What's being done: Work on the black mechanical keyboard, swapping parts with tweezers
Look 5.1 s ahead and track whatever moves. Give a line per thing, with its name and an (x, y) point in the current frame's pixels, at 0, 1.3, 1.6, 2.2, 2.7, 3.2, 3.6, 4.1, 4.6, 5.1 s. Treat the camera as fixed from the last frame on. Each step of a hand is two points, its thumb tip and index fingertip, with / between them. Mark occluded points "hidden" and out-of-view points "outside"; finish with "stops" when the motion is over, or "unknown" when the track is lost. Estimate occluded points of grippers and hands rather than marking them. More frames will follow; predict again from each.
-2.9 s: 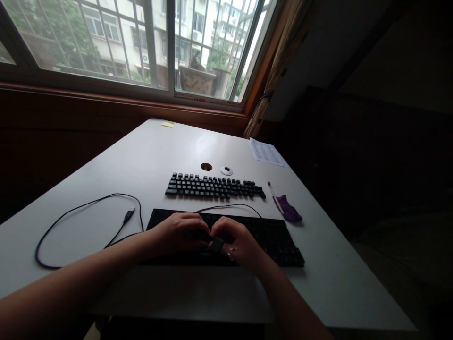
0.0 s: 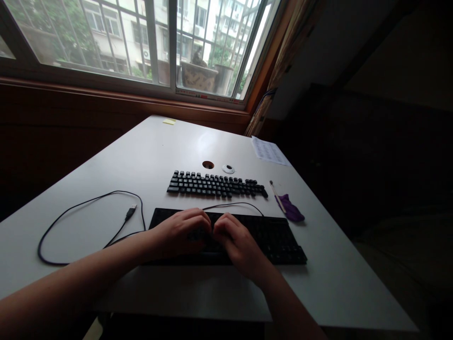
black-handled metal keycap puller: hidden hidden hidden hidden hidden (220, 229) (221, 226) (221, 227) (230, 218) (232, 224)
wide black keycap: hidden hidden hidden hidden (212, 240) (209, 217) (201, 206) (201, 207) (204, 209) (213, 217)
left hand: (203, 240)/(210, 235) (202, 248)/(210, 241) (206, 250)/(210, 241) (205, 246)/(212, 236) (206, 244)/(213, 235) (207, 224)/(209, 219) (204, 210)/(202, 206) (202, 210)/(198, 207) (200, 212)/(199, 205) (205, 225)/(209, 212)
right hand: (219, 235)/(217, 240) (221, 240)/(222, 246) (221, 241)/(224, 247) (217, 257)/(226, 246) (215, 245)/(224, 243) (209, 238)/(216, 224) (214, 226)/(213, 219) (214, 228)/(210, 220) (226, 219)/(226, 212) (223, 220)/(220, 214)

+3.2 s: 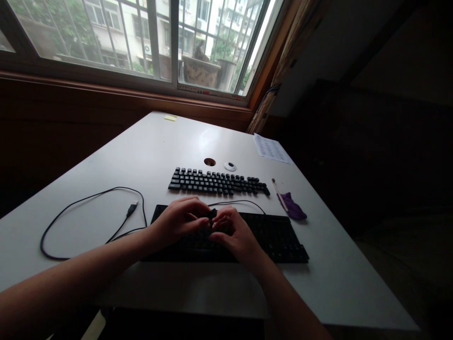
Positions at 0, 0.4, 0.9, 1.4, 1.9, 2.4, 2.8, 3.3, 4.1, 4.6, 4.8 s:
black-handled metal keycap puller: (222, 227) (223, 223) (223, 225) (232, 215) (234, 221) hidden hidden hidden hidden hidden (284, 226)
wide black keycap: (211, 214) (203, 203) (203, 204) (206, 206) (215, 215) (243, 196) stops
left hand: (209, 222)/(211, 216) (205, 208)/(204, 203) (204, 207)/(199, 204) (202, 210)/(201, 202) (206, 222)/(211, 210) (207, 228)/(216, 224) (207, 230)/(214, 227) (206, 231)/(214, 229) stops
right hand: (210, 235)/(218, 221) (216, 223)/(215, 217) (215, 225)/(212, 217) (227, 217)/(228, 209) (225, 218)/(222, 211) (251, 198)/(249, 197) (250, 197)/(247, 193) (246, 205)/(242, 196) (240, 204)/(240, 195) (261, 207)/(258, 199) (278, 226)/(271, 217)

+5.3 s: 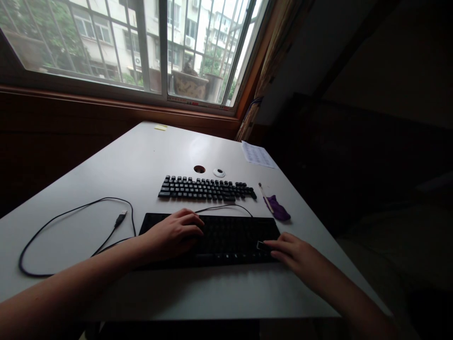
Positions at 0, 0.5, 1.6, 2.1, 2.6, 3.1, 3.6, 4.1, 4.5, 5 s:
black-handled metal keycap puller: (267, 246) (263, 246) hidden (271, 241) (282, 242) (243, 229) (229, 233) (225, 243) (222, 244) (217, 226)
small black keycap: hidden hidden hidden hidden hidden hidden (204, 232) (203, 238) (201, 237) (196, 217)
left hand: (195, 240)/(203, 238) (196, 240)/(203, 237) (195, 241)/(204, 238) (196, 241)/(204, 237) (196, 241)/(204, 237) (200, 236)/(207, 229) (201, 239)/(208, 227) (199, 242)/(204, 225) (199, 240)/(198, 224) (195, 221)/(190, 211)
right hand: (274, 251)/(263, 246) (269, 247)/(265, 250) (265, 231)/(263, 232) (258, 237)/(262, 248) (267, 235)/(267, 247) (225, 231)/(225, 230) (211, 234)/(210, 234) (209, 240)/(208, 234) (209, 243)/(207, 238) (233, 236)/(229, 223)

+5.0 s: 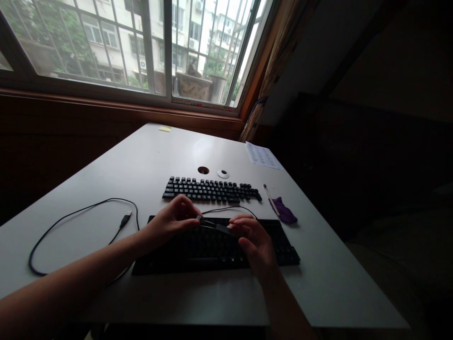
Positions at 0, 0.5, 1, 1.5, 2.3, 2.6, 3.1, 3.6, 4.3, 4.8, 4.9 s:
black-handled metal keycap puller: (222, 229) (219, 239) (217, 244) (222, 247) (223, 249) (222, 248) (222, 251) hidden hidden hidden hidden
small black keycap: (200, 219) (204, 224) (198, 216) (205, 237) (206, 240) (206, 239) (205, 243) (226, 229) (260, 207) stops
left hand: (199, 223)/(194, 213) (202, 229)/(196, 223) (196, 218)/(185, 217) (200, 236)/(199, 225) (202, 242)/(202, 234) (202, 240)/(205, 234) (203, 241)/(207, 240) (205, 235)/(211, 236) (198, 283)/(220, 263) (199, 275)/(220, 264) (199, 275)/(220, 264)
right hand: (238, 240)/(233, 226) (209, 239)/(207, 234) (204, 244)/(207, 237) (210, 244)/(207, 232) (211, 246)/(206, 237) (211, 245)/(207, 234) (209, 249)/(206, 238) (230, 232)/(228, 224) (262, 210)/(261, 207) stops

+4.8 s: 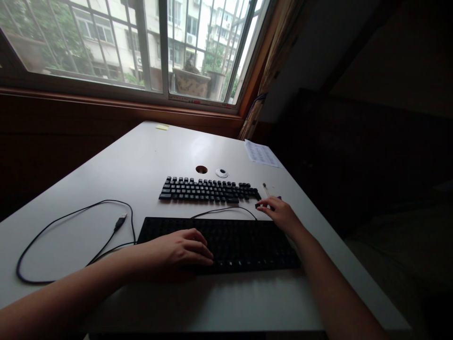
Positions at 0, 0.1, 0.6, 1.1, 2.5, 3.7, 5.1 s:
small black keycap: (258, 206) (257, 206) (247, 203) stops
left hand: (197, 279)/(219, 267) (197, 279)/(219, 267) (196, 280)/(220, 268) (196, 281)/(220, 268) (196, 279)/(219, 268) (201, 275)/(205, 275) (202, 281)/(208, 280)
right hand: (259, 207)/(257, 206) (259, 207)/(257, 205) (249, 204)/(246, 203) (248, 204)/(244, 200) (264, 204)/(259, 195) (214, 280)/(207, 280) (254, 292)/(244, 299)

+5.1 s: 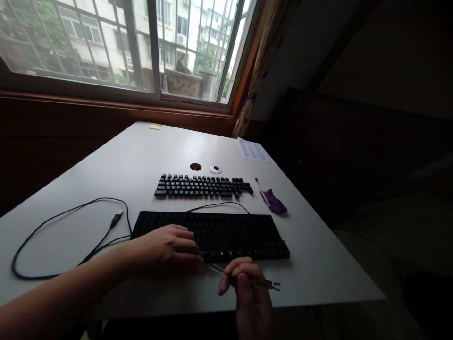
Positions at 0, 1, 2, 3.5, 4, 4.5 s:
black-handled metal keycap puller: (246, 280) (281, 228) (278, 236) (288, 235) (276, 233) (294, 236)
left hand: (196, 268)/(202, 267) (194, 265)/(211, 253) stops
right hand: (245, 273)/(236, 280) (275, 224)/(273, 237) (266, 234)/(266, 238) (274, 231)/(275, 243) (264, 233)/(268, 243) (277, 230)/(278, 244)

